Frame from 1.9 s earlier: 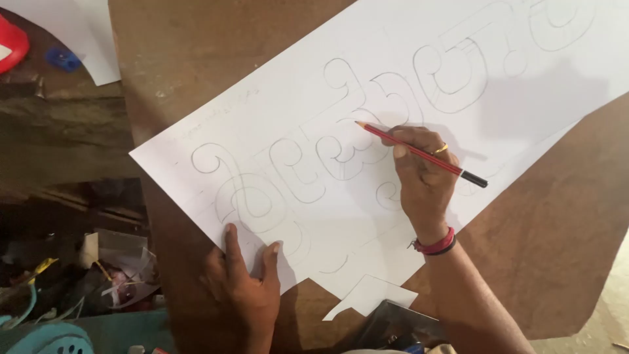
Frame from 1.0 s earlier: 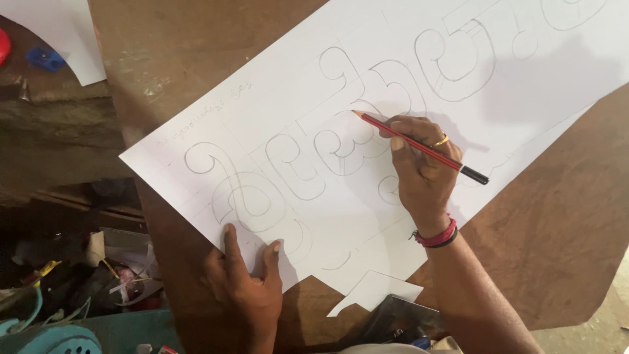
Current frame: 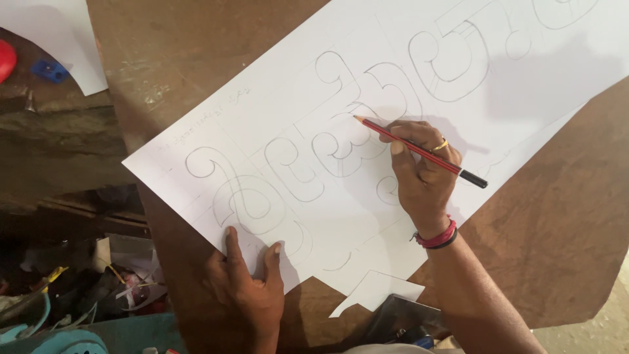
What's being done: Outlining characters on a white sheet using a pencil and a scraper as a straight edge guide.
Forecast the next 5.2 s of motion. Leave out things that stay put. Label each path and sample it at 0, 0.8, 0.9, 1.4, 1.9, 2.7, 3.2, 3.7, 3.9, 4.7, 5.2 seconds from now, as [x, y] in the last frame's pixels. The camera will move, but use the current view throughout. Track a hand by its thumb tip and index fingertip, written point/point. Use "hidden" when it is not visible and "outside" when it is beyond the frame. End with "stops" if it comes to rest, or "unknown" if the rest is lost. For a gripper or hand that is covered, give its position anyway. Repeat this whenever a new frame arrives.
red pencil with black end: [420, 150] [475, 144] [470, 150] [438, 147] [436, 98] [444, 90] [442, 90] [442, 92] [439, 93] [432, 92] [429, 89]
large white sheet with outlined characters: [391, 108] [388, 107] [386, 108] [403, 112] [408, 104] stops
left hand: [279, 248]/[231, 230] [265, 249]/[212, 233] [242, 234]/[192, 217] [271, 228]/[226, 210] [293, 238]/[244, 219] stops
right hand: [394, 140]/[396, 132] [455, 135]/[454, 127] [448, 140]/[447, 132] [416, 140]/[415, 131] [414, 92]/[413, 85] [418, 81]/[422, 74] [418, 82]/[418, 76] [418, 84]/[417, 78] [414, 86]/[414, 80] [408, 87]/[405, 81] [405, 85]/[402, 76]

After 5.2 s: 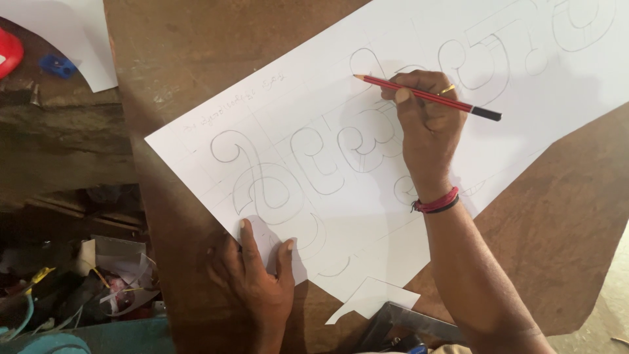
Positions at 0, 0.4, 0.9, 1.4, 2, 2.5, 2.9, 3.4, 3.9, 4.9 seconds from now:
red pencil with black end: [427, 95] [423, 90] [425, 90] [424, 88] [424, 83] [450, 107] [459, 116] [459, 118] [455, 118] [450, 117]
right hand: [404, 91]/[401, 83] [400, 84]/[398, 78] [402, 85]/[398, 79] [399, 82]/[397, 76] [401, 78]/[400, 69] [428, 99]/[427, 93] [437, 107]/[437, 101] [436, 108]/[435, 103] [432, 109]/[431, 102] [429, 111]/[427, 104]

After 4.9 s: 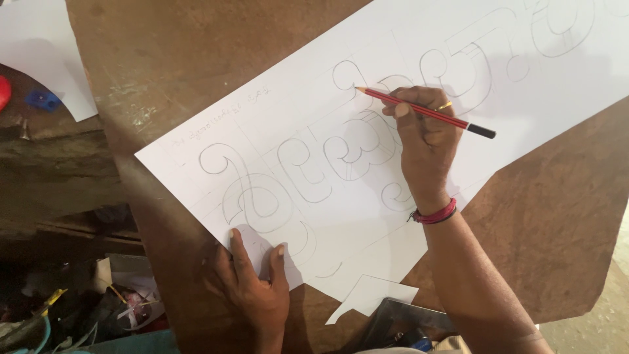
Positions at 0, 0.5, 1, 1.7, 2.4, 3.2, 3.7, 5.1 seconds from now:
red pencil with black end: [425, 110] [424, 111] [430, 111] [426, 113] [432, 113] [429, 114] [427, 113] [465, 175]
large white sheet with outlined characters: [396, 119] [396, 119] [396, 119] [396, 119] [396, 119] [396, 119] [396, 119] [394, 102]
left hand: [284, 249]/[234, 233] [283, 249]/[233, 234] [282, 249]/[232, 235] [281, 250]/[232, 236] [280, 250]/[232, 235] [279, 251]/[230, 237] [277, 251]/[229, 237] [243, 199]/[191, 178]
right hand: [403, 105]/[400, 99] [402, 105]/[400, 99] [408, 102]/[407, 96] [403, 105]/[402, 103] [410, 102]/[408, 99] [408, 105]/[406, 101] [405, 104]/[403, 101] [439, 169]/[439, 163]

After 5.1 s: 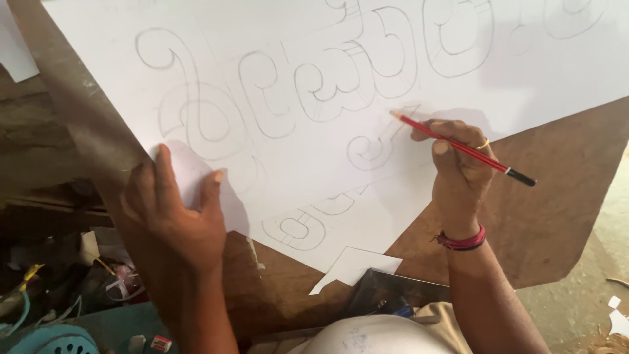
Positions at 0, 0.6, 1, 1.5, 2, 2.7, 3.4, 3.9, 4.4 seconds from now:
red pencil with black end: [463, 148] [462, 146] [457, 145] [463, 151] [461, 146] [458, 142] [423, 176] [424, 178] [429, 171]
large white sheet with outlined characters: [388, 64] [385, 51] stops
left hand: [223, 173]/[161, 149] [206, 165]/[147, 136] [205, 161]/[143, 136] [204, 160]/[143, 136] [204, 161]/[145, 134] [209, 160]/[149, 135] [207, 158]/[144, 135] stops
right hand: [436, 141]/[436, 134] [434, 138]/[437, 130] [428, 137]/[431, 130] [435, 142]/[438, 136] [434, 138]/[437, 131] [431, 132]/[432, 127] [396, 169]/[396, 164] [394, 171]/[395, 166] [401, 165]/[402, 160]

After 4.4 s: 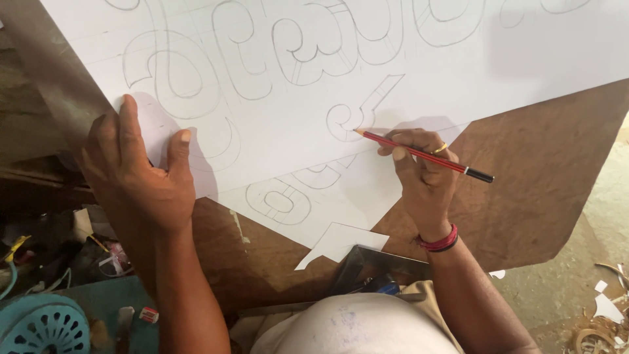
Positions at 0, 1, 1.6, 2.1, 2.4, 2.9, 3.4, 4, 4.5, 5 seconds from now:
red pencil with black end: [424, 154] [419, 159] [450, 136] [365, 97] [363, 92] [360, 98] [371, 90] [371, 88] [359, 97] [368, 88]
large white sheet with outlined characters: [376, 30] [376, 30] [376, 13] [396, 14] stops
left hand: [195, 138]/[130, 108] [188, 132]/[125, 109] [201, 140]/[157, 115] [240, 143]/[199, 118] stops
right hand: [396, 148]/[396, 142] [391, 155]/[389, 149] [418, 130]/[418, 130] [340, 94]/[337, 87] [335, 90]/[334, 85] [333, 95]/[332, 90] [343, 83]/[345, 80] [346, 82]/[346, 75] [331, 92]/[332, 86] [342, 80]/[343, 73]

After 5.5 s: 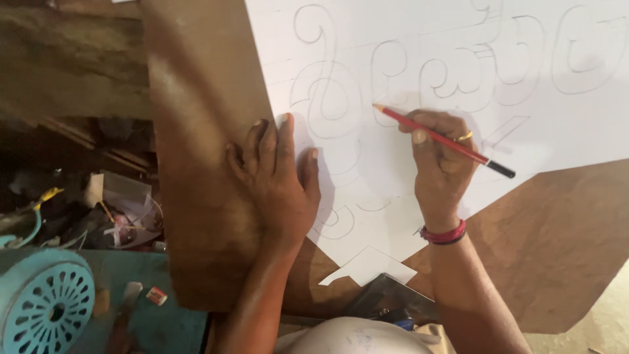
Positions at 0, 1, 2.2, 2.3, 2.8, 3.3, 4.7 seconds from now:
red pencil with black end: [443, 140] [411, 174] [405, 181] [405, 182] [400, 178] [399, 182] [418, 123]
large white sheet with outlined characters: [512, 71] [506, 93] [512, 94] [512, 94] [512, 94] [512, 94] [513, 79]
left hand: [313, 151]/[287, 118] [294, 118]/[296, 83] [293, 116]/[296, 80] [293, 117]/[296, 81] [294, 116]/[296, 81] [294, 117]/[296, 81] [297, 124]/[292, 87]
right hand: [416, 131]/[418, 126] [383, 167]/[382, 162] [374, 174]/[377, 170] [373, 174]/[376, 172] [369, 170]/[374, 165] [368, 175]/[373, 171] [390, 113]/[391, 114]

